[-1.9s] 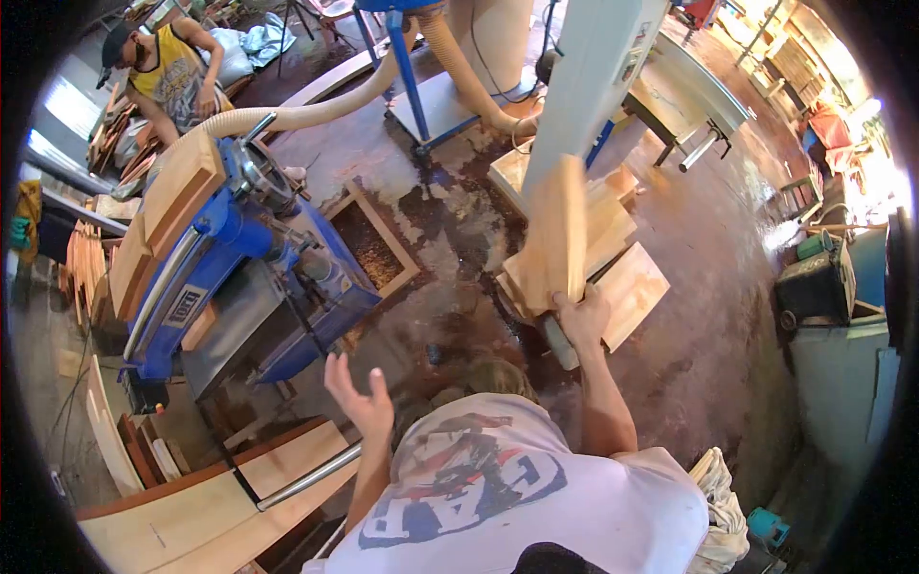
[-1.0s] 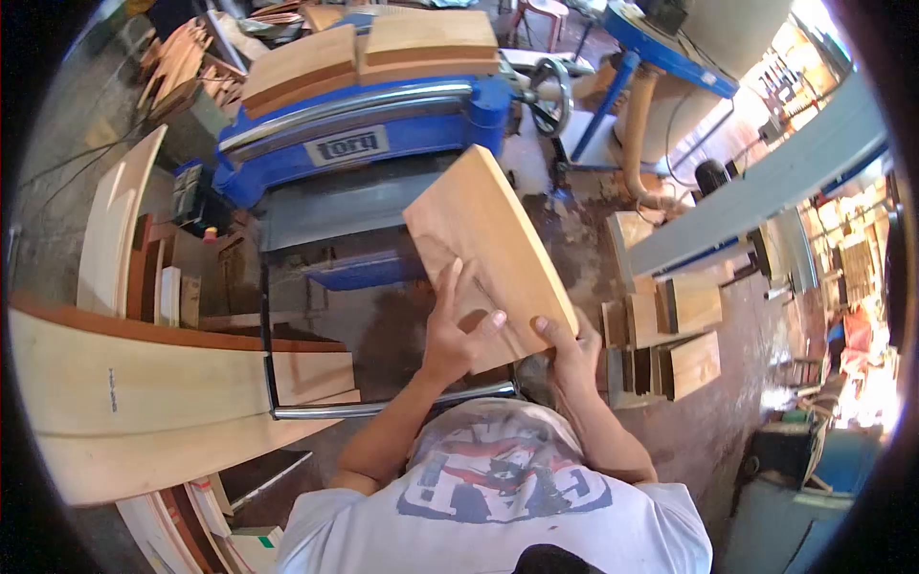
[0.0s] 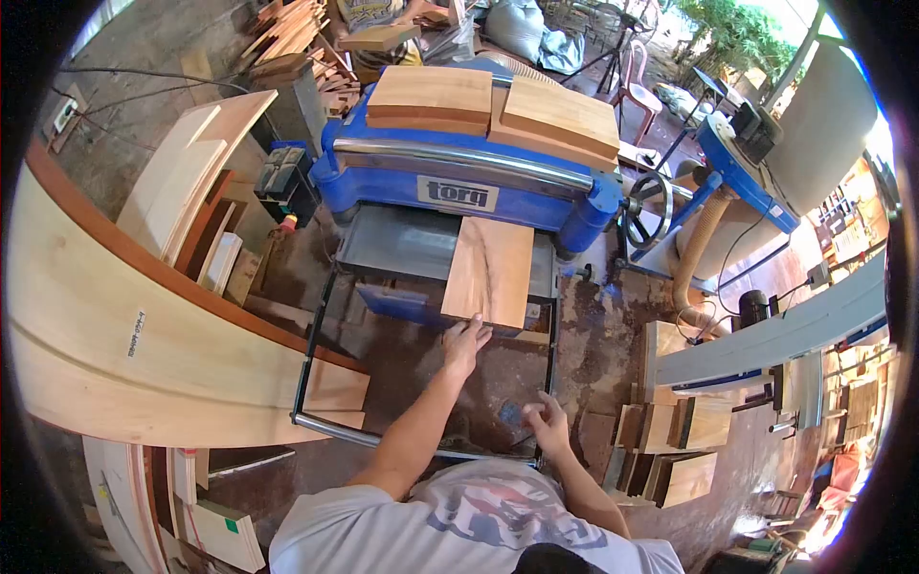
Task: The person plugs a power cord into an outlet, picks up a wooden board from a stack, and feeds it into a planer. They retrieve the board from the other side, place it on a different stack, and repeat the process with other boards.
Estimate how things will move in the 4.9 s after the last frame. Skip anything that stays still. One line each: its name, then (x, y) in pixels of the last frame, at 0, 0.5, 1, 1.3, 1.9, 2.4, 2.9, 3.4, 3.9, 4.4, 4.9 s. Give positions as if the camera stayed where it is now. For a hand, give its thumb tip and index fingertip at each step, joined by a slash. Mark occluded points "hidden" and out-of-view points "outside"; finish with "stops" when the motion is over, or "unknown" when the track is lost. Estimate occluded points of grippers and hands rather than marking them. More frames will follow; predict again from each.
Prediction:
wooden board with dark streak: (488, 273) (492, 256) (499, 242) (499, 242) (499, 242) (499, 242) hidden hidden hidden hidden hidden
short pale wooden board: (689, 479) (689, 479) (689, 479) (689, 479) (709, 479) (667, 409) (423, 313) (414, 248) (424, 231) stops
left hand: (477, 315)/(480, 320) (487, 281)/(473, 302) (501, 294)/(478, 303) (523, 415)/(489, 392) (591, 435)/(582, 414) (639, 452)/(625, 429) (406, 364)/(398, 350) (398, 271)/(390, 284) (415, 268)/(390, 287) (497, 426)/(467, 408) (533, 449)/(512, 436)
right hand: (527, 408)/(537, 394) (534, 409)/(542, 397) (604, 430)/(612, 422) (663, 486)/(657, 501) (705, 497)/(699, 494) (655, 467)/(648, 454) (500, 424)/(501, 413) (517, 426)/(519, 420) (569, 436)/(561, 430) (684, 455)/(667, 456) (705, 442)/(696, 444)

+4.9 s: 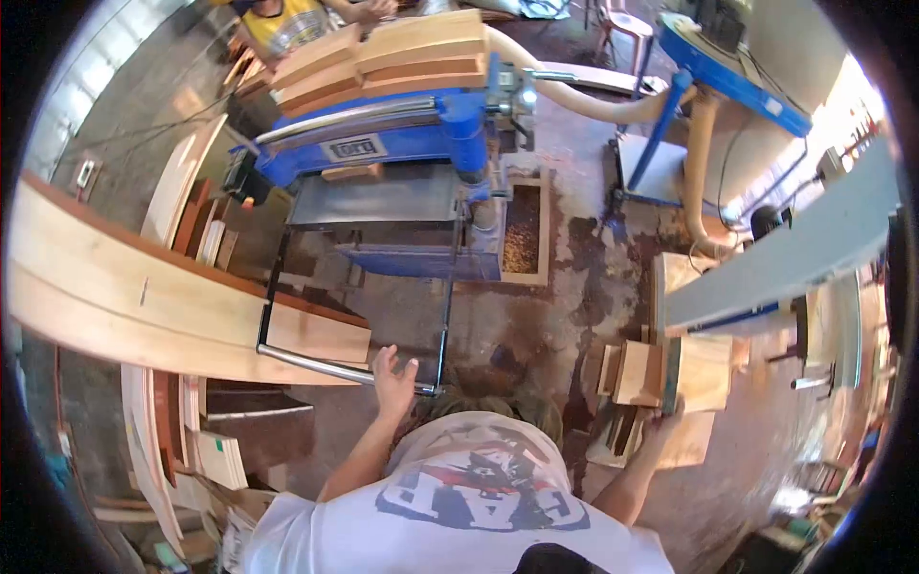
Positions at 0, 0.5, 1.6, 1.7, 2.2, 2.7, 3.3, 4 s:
short yellowish wooden board: (701, 373) (467, 293) (393, 188) (394, 188) (397, 180) (397, 180) hidden hidden
short yellowish wooden board: (689, 439) (689, 439) (689, 439) (689, 439) (689, 439) (689, 439) (676, 436) (655, 427)
left hand: (415, 362)/(395, 346) (422, 345)/(432, 329) (376, 197)/(379, 212) (377, 194)/(379, 213) (384, 217)/(382, 236) (394, 338)/(379, 322) (419, 385)/(405, 364) (455, 370)/(452, 346)
right hand: (684, 395)/(668, 396) (468, 370)/(475, 359) (445, 369)/(477, 360) (445, 367)/(479, 358) (484, 419)/(518, 418) (617, 461)/(606, 466) (648, 454)/(643, 457) (642, 485)/(652, 489)

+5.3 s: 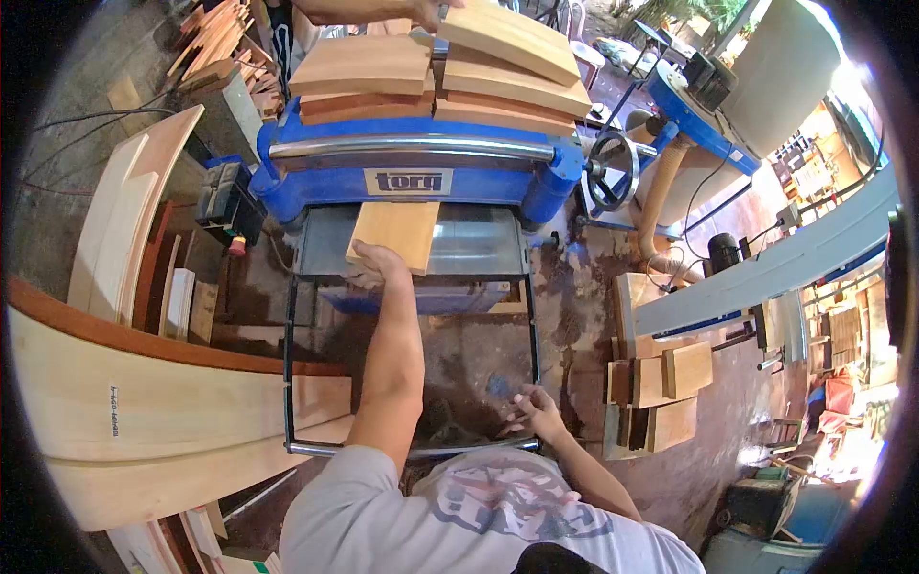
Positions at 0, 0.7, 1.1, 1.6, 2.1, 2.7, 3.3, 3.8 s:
short yellowish wooden board: (393, 234) (394, 212) (394, 212) (394, 212) hidden hidden hidden hidden
short yellowish wooden board: (689, 369) (689, 369) (689, 369) (703, 367) (657, 348) (389, 317) (387, 230) (387, 230)
left hand: (361, 240)/(351, 270) (470, 400)/(458, 381) (502, 413)/(485, 398) (550, 429)/(535, 414) (661, 402)/(672, 370) (372, 354)/(372, 333) (379, 280)/(374, 282) (491, 395)/(465, 379)
right hand: (518, 397)/(521, 391) (618, 394)/(605, 396) (680, 387)/(665, 391) (698, 386)/(691, 387) (683, 394)/(680, 394) (530, 437)/(535, 418) (593, 437)/(606, 420) (655, 437)/(641, 445)

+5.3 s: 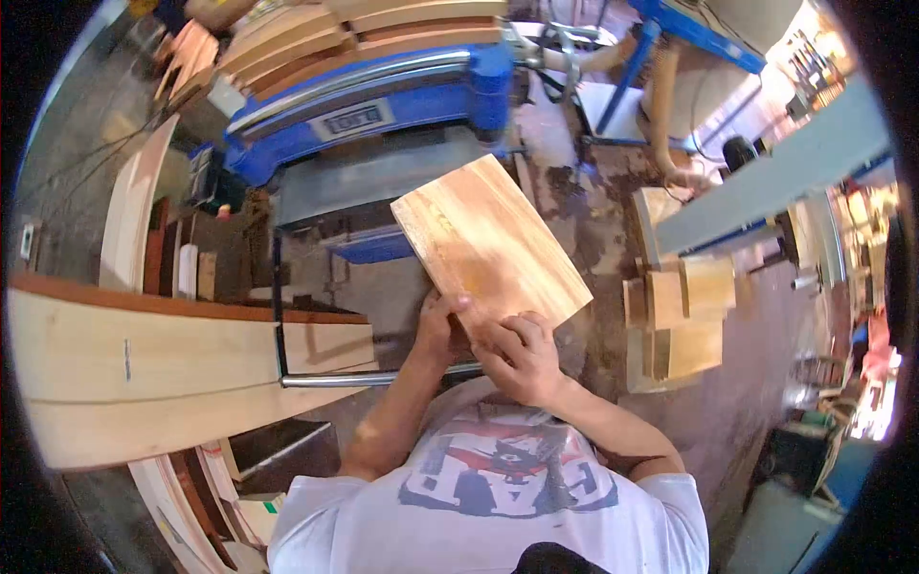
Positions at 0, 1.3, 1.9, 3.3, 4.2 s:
short pale wooden board: (491, 251) (382, 180) (388, 151) hidden hidden
short yellowish wooden board: (708, 286) (708, 286) (708, 286) (713, 288) (366, 206)
left hand: (465, 301)/(479, 276) (379, 221)/(387, 218) (423, 279)/(422, 272) (509, 359)/(489, 342) (356, 244)/(363, 236)
right hand: (497, 363)/(486, 349) (423, 253)/(418, 261) (581, 339)/(581, 336) (709, 304)/(701, 312) (489, 311)/(497, 297)

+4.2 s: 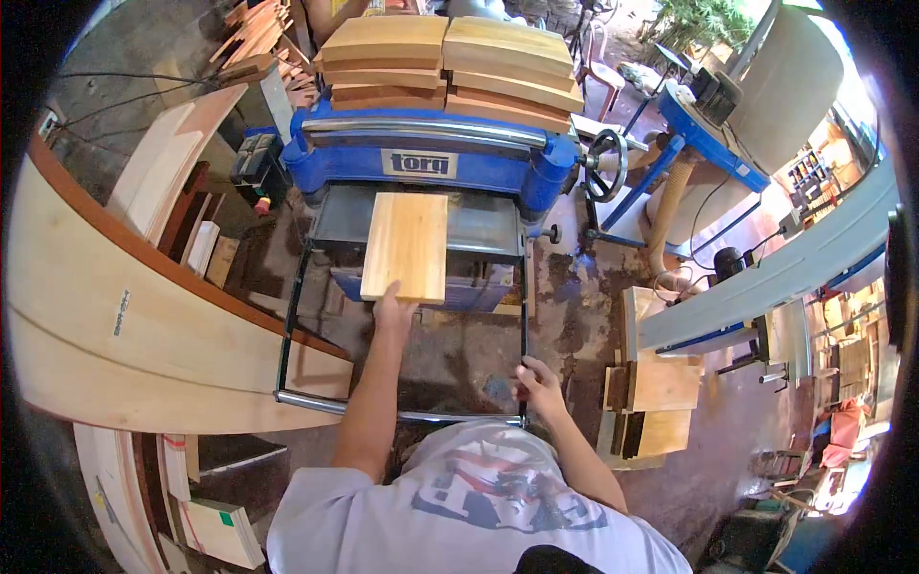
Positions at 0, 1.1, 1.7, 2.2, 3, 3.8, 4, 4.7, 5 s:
short yellowish wooden board: (406, 247) (404, 200) (404, 200) hidden hidden hidden hidden hidden hidden
long pale wooden board: (665, 383) (665, 383) (678, 388) (697, 392) (446, 297) (422, 236) (421, 234) (430, 208) (430, 208)
left hand: (396, 280)/(401, 275) (448, 363)/(433, 348) (530, 414)/(517, 392) (583, 418)/(570, 397) (425, 367)/(427, 357) (375, 260)/(392, 242) (377, 259)/(398, 245) (488, 402)/(466, 377) (516, 429)/(495, 402)
right hand: (518, 370)/(522, 360) (592, 444)/(600, 453) (646, 395)/(634, 402) (677, 416)/(668, 418) (478, 366)/(472, 366) (501, 386)/(507, 379) (512, 387)/(515, 380) (626, 456)/(610, 462) (652, 441)/(641, 439)

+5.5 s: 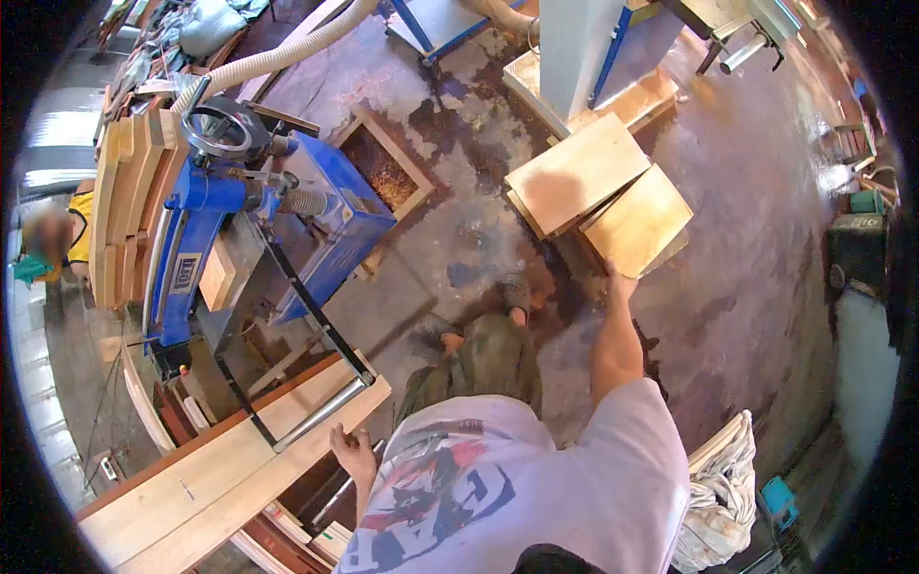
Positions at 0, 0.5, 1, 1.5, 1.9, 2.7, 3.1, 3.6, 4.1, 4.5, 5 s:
golden wooden board: (638, 221) (656, 223) (295, 288) (217, 349) (204, 356) (218, 304) (210, 292) (210, 292) (210, 292) (210, 292) hidden
long pale wooden board: (577, 174) (577, 174) (577, 174) (577, 174) (577, 174) (577, 174) (577, 174) (577, 174) (573, 170) (552, 171) (257, 319)
left hand: (360, 432)/(338, 425) (345, 434)/(330, 427) (276, 379)/(276, 346) (232, 400)/(228, 391) (223, 400)/(203, 393) (204, 347)/(204, 330) (224, 342)/(233, 338) (305, 366)/(297, 358) (318, 391)/(304, 385) (321, 355)/(300, 342) (274, 391)/(277, 376)
right hand: (613, 258)/(629, 269) (659, 264)/(650, 269) (331, 390)/(343, 368) (281, 394)/(283, 370) (289, 388)/(287, 370) (314, 383)/(320, 355) (352, 379)/(359, 348) (482, 283)/(493, 288) (549, 209)/(546, 219) (534, 208)/(523, 218) (297, 373)/(308, 364)

